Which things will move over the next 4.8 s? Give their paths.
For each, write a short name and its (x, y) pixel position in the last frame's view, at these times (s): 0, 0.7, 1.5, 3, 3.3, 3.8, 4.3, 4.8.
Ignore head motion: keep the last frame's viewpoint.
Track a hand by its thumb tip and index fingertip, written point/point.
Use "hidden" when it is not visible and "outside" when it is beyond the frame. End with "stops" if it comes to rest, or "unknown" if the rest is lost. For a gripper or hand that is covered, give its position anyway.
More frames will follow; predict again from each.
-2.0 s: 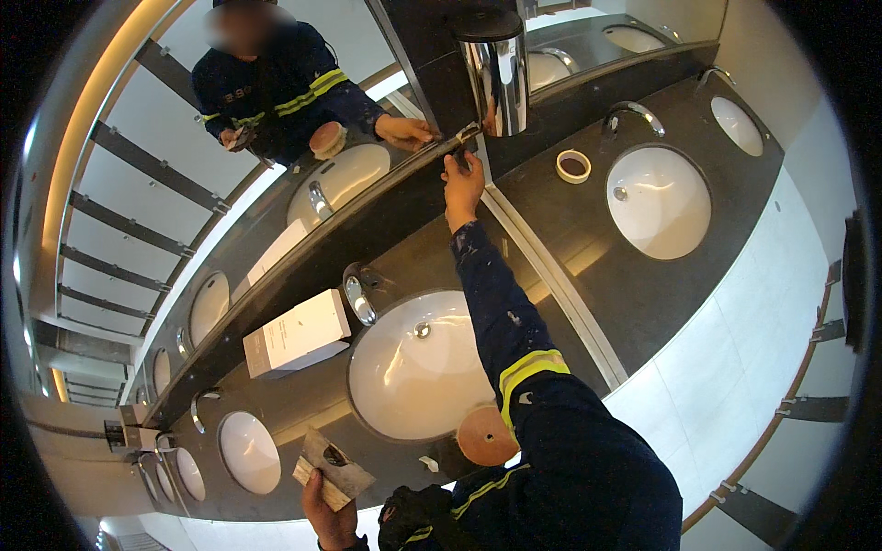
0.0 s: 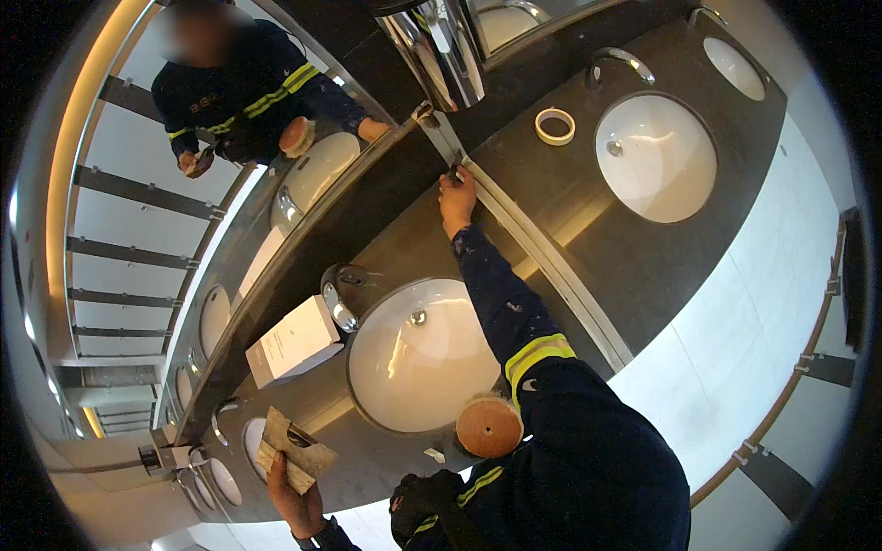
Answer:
small metal putty knife: (442, 147) (439, 144) (440, 138) (391, 330) (439, 252) (436, 136) (474, 178) (472, 176)
wide scraper with wooden grip and dark filler: (295, 449) (296, 444) (303, 445) (354, 378) (321, 394) (303, 433) (306, 438) (316, 446)
left hand: (273, 459)/(277, 440) (276, 454)/(278, 435) (279, 455)/(287, 437) (332, 383)/(336, 360) (298, 401)/(300, 380) (280, 442)/(283, 421) (285, 449)/(288, 428) (296, 454)/(299, 437)
right hand: (443, 177)/(458, 166) (432, 175)/(442, 167) (433, 161)/(448, 153) (447, 320)/(395, 329) (458, 266)/(438, 239) (417, 150)/(437, 143) (480, 176)/(476, 172) (475, 168)/(472, 168)

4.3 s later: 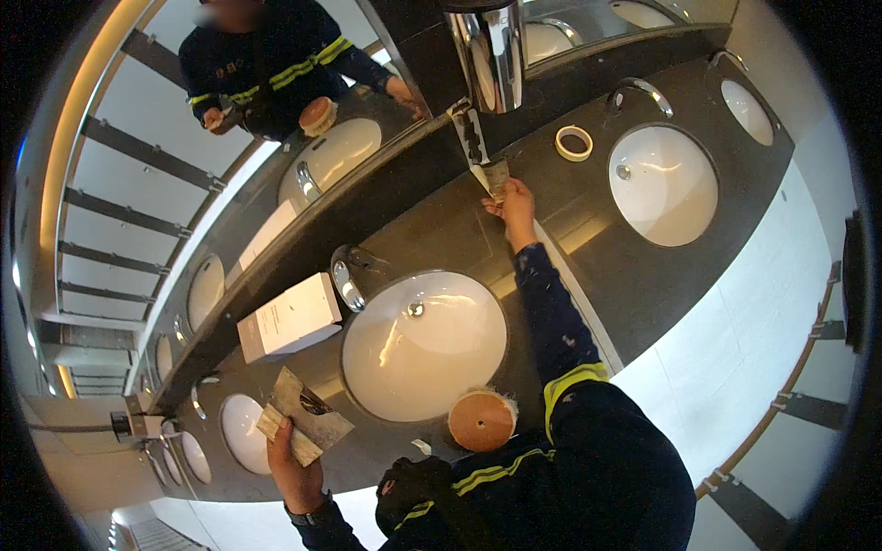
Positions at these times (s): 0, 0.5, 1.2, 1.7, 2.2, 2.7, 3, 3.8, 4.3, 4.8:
small metal putty knife: (496, 183) (492, 182) (489, 175) (489, 174) (485, 164) (486, 157) (483, 150) (480, 133) (487, 173) (423, 317)
wide scraper with wooden grip and dark filler: (303, 416) (311, 426) (311, 430) (309, 432) (311, 431) (313, 428) (313, 428) (310, 432) (313, 416) (390, 329)
left hand: (281, 425)/(284, 404) (290, 432)/(293, 415) (289, 437)/(293, 420) (288, 438)/(291, 420) (289, 439)/(291, 420) (292, 435)/(293, 418) (292, 434)/(294, 419) (289, 440)/(291, 423) (294, 426)/(298, 404) (365, 330)/(379, 304)
right hand: (503, 182)/(498, 179) (497, 175)/(493, 175) (493, 167)/(490, 167) (493, 164)/(495, 158) (492, 155)/(490, 152) (492, 146)/(490, 142) (488, 138)/(486, 135) (484, 123)/(479, 124) (501, 172)/(492, 173) (458, 348)/(434, 320)

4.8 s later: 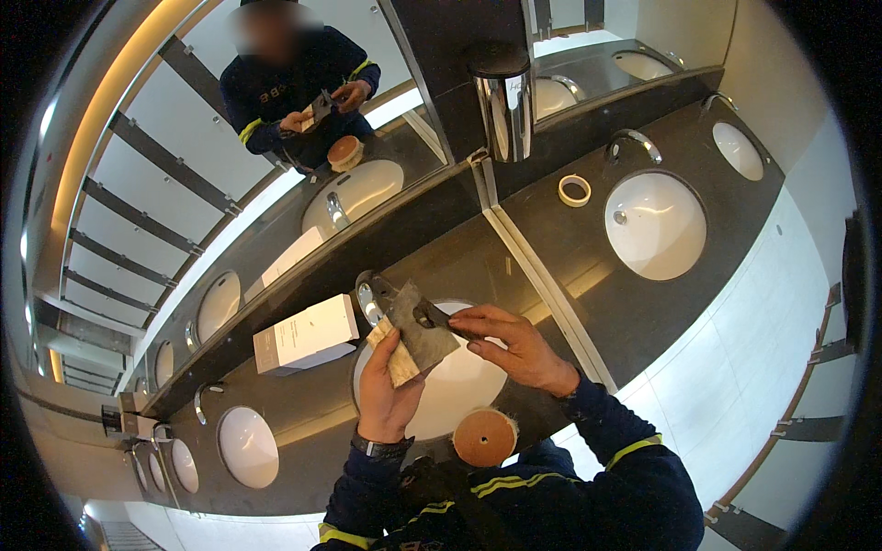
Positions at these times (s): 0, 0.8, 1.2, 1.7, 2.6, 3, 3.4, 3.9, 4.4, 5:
small metal putty knife: (444, 321) (499, 221) (499, 220) (497, 215) (489, 174) (495, 198) (487, 181) (480, 142) (488, 136) (492, 133)
wide scraper with wooden grip and dark filler: (412, 335) (336, 408) (331, 411) (332, 408) (332, 409) (336, 417) (343, 423) (358, 440) (352, 461) (349, 462)
left hand: (391, 332)/(403, 314) (317, 409)/(324, 390) (312, 412)/(319, 394) (312, 410)/(318, 393) (313, 412)/(318, 395) (316, 421)/(325, 403) (324, 427)/(333, 411) (337, 447)/(348, 431) (330, 468)/(343, 455) (327, 470)/(339, 457)
right hand: (473, 349)/(453, 324) (504, 213)/(503, 213) (501, 213)/(502, 218) (502, 206)/(498, 208) (495, 171)/(490, 171) (507, 206)/(504, 193) (500, 185)/(488, 177) (482, 127)/(487, 126) (484, 123)/(489, 120) (483, 120)/(489, 118)

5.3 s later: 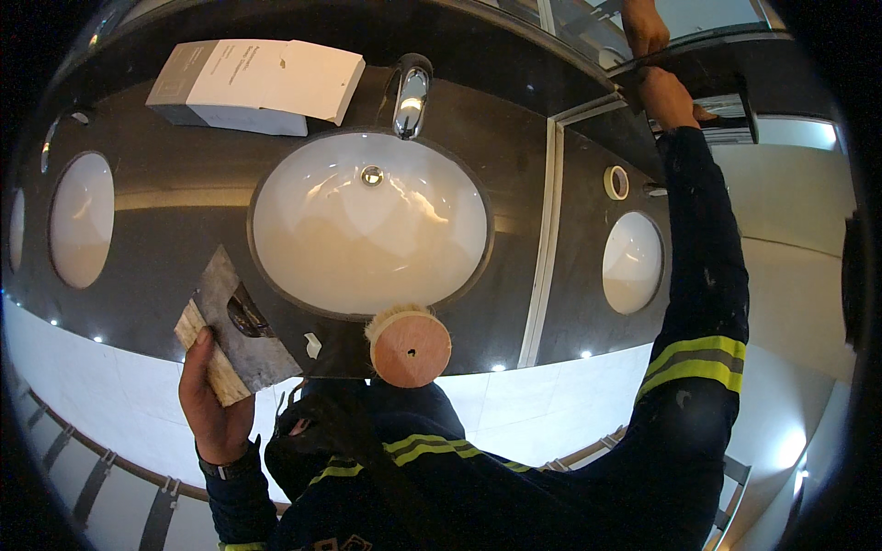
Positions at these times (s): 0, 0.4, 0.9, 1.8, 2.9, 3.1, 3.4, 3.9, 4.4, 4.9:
small metal putty knife: (634, 90) (637, 91) (635, 87) (635, 90) (640, 100) (641, 135) (626, 172) (607, 229) (610, 144) (623, 114)
wide scraper with wooden grip and dark filler: (236, 329) (239, 328) (250, 331) (247, 331) (255, 333) (256, 332) (331, 272) (563, 233) (453, 270) (325, 287)
left hand: (196, 335)/(216, 308) (200, 334)/(223, 307) (212, 338)/(234, 311) (208, 338)/(232, 309) (215, 334)/(238, 309) (219, 333)/(240, 302) (300, 270)/(325, 240) (549, 221)/(553, 195) (424, 265)/(437, 231) (301, 288)/(314, 249)
right hand: (647, 79)/(647, 81) (649, 94)/(647, 84) (647, 87)/(647, 82) (646, 78)/(646, 76) (654, 101)/(652, 89) (652, 149)/(657, 137) (636, 200)/(639, 178) (613, 289)/(614, 249) (618, 164)/(617, 148) (614, 118)/(623, 113)

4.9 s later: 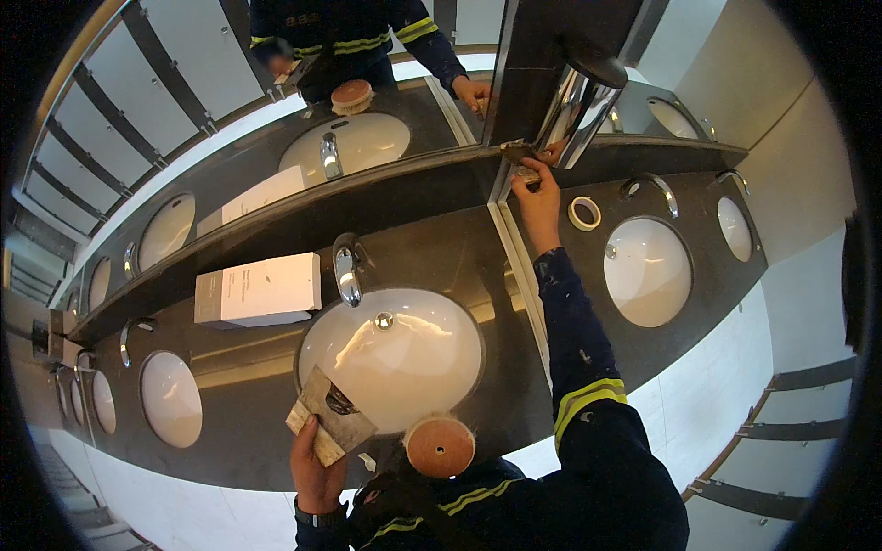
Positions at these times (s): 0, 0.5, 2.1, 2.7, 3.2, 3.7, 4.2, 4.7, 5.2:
small metal putty knife: (521, 164) (516, 154) (514, 172) (516, 163) (514, 171) (517, 186) (511, 177) (514, 165) (521, 166)
wide scraper with wooden grip and dark filler: (329, 416) (330, 419) (338, 423) (342, 415) (341, 415) (341, 414) stops
right hand: (514, 176)/(522, 163) (516, 167)/(521, 156) (517, 191)/(521, 178) (516, 182)/(520, 168) (513, 195)/(521, 178) (517, 203)/(520, 180) (521, 184)/(527, 178) (523, 170)/(531, 168) (529, 166)/(535, 166)

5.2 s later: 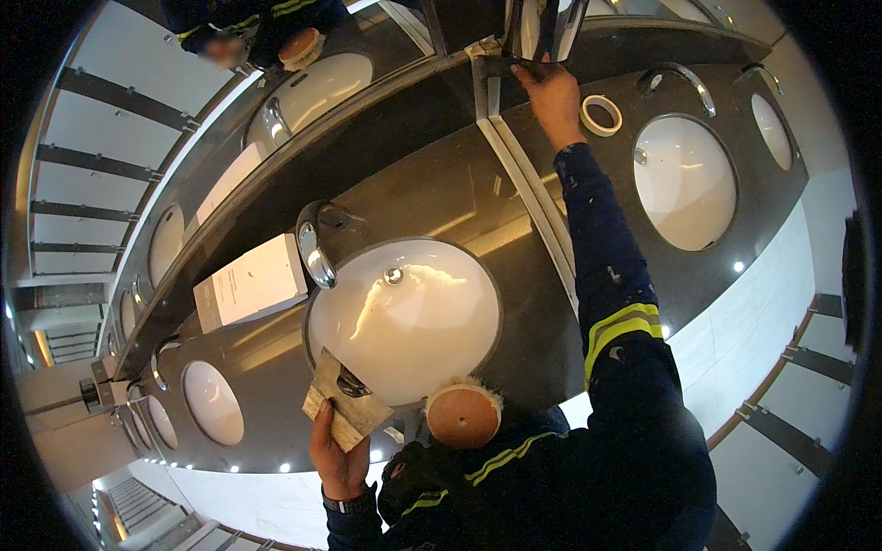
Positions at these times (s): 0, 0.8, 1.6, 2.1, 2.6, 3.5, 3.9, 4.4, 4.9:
small metal putty knife: (506, 69) (494, 93) (502, 82) (500, 79) (506, 102) (476, 264) (460, 232) (484, 207) (500, 135)
wide scraper with wooden grip and dark filler: (345, 400) (345, 403) (348, 399) (349, 399) (369, 377) (424, 316) (415, 325) (380, 350) (338, 388)
right hand: (516, 67)/(525, 67) (505, 97)/(510, 90) (510, 91)/(511, 89) (503, 84)/(509, 87) (508, 104)/(515, 109) (465, 259)/(446, 268) (485, 249)/(471, 249) (500, 215)/(495, 204) (503, 128)/(504, 125)

